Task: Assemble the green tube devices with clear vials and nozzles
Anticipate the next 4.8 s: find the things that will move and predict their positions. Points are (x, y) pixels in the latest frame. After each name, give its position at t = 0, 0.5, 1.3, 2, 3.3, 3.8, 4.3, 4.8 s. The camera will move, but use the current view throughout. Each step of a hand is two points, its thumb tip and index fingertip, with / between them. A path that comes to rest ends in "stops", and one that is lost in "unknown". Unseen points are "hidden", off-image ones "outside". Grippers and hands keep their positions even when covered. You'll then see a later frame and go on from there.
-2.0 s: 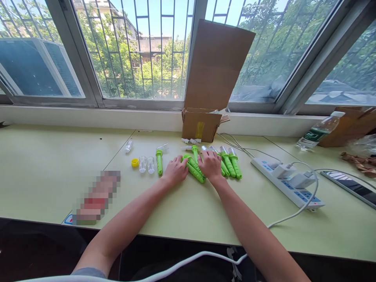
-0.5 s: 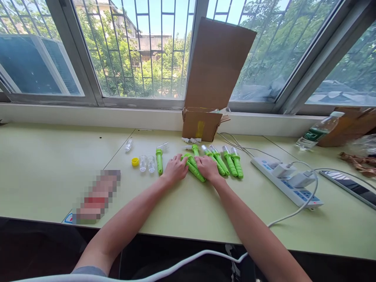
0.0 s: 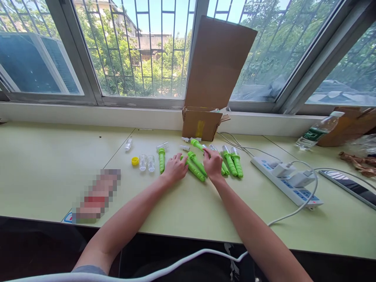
yellow plastic ring cap: (135, 159) (135, 159) (135, 159) (135, 159) hidden hidden (139, 151) (143, 148)
left hand: (188, 166)/(187, 158) (187, 166)/(187, 158) (186, 165)/(186, 157) (173, 153)/(174, 149) unknown

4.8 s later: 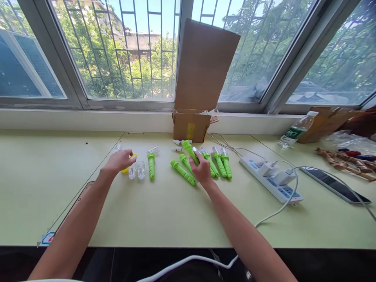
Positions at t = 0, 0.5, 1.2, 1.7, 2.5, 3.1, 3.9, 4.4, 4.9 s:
green plastic tube handle: (192, 154) (190, 154) (189, 154) (186, 157) (180, 161) (181, 161) (177, 162) stops
yellow plastic ring cap: (131, 154) (147, 148) (169, 160) (170, 160) (163, 156) (165, 157) stops
left hand: (136, 158)/(132, 158) (151, 153)/(149, 151) (168, 164)/(169, 159) (170, 165)/(169, 159) (166, 159)/(164, 155) (167, 160)/(165, 156) stops
right hand: (190, 158)/(190, 152) (189, 158)/(189, 152) (188, 159)/(188, 153) (185, 162)/(184, 155) (183, 166)/(179, 159) (182, 166)/(180, 158) (182, 168)/(178, 160) stops

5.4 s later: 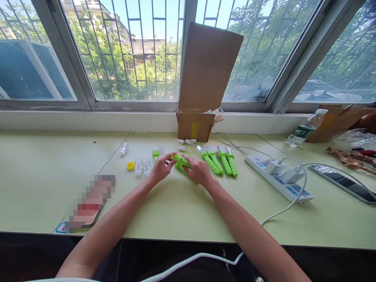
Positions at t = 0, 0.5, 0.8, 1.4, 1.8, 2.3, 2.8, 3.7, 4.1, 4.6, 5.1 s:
yellow plastic ring cap: (174, 157) (177, 158) (178, 158) (177, 159) (178, 159) (179, 158) (182, 156) stops
left hand: (177, 161)/(178, 154) (179, 164)/(181, 157) (179, 165)/(177, 160) (179, 165)/(176, 163) (178, 164)/(177, 164) (179, 165)/(179, 163) (180, 165)/(180, 161) stops

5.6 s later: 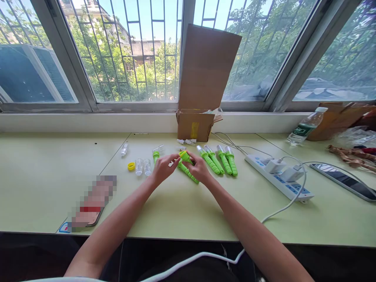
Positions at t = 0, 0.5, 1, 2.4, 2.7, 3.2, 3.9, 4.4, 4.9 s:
green plastic tube handle: (189, 160) (188, 160) (188, 163) (184, 163) stops
yellow plastic ring cap: (183, 154) (182, 155) (183, 156) (175, 152) stops
left hand: (179, 161)/(180, 158) (181, 163)/(181, 158) (182, 161)/(180, 159) (178, 160)/(173, 155) stops
right hand: (183, 162)/(181, 152) (183, 162)/(180, 157) (183, 162)/(182, 162) (181, 167)/(180, 162) (181, 167)/(180, 165) (180, 168)/(180, 168) (178, 168)/(179, 167) (178, 168)/(179, 167) (178, 166)/(182, 163)

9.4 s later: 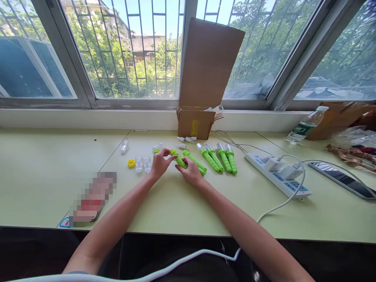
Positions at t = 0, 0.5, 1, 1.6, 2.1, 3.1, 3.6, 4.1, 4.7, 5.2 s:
right hand: (176, 166)/(179, 163) (178, 164)/(180, 163) (178, 164)/(180, 163) (179, 162)/(181, 163) (180, 162)/(182, 165) (182, 160)/(182, 165) (183, 160)/(184, 166) (184, 159)/(183, 167) (180, 164)/(183, 163) (182, 161)/(183, 166)

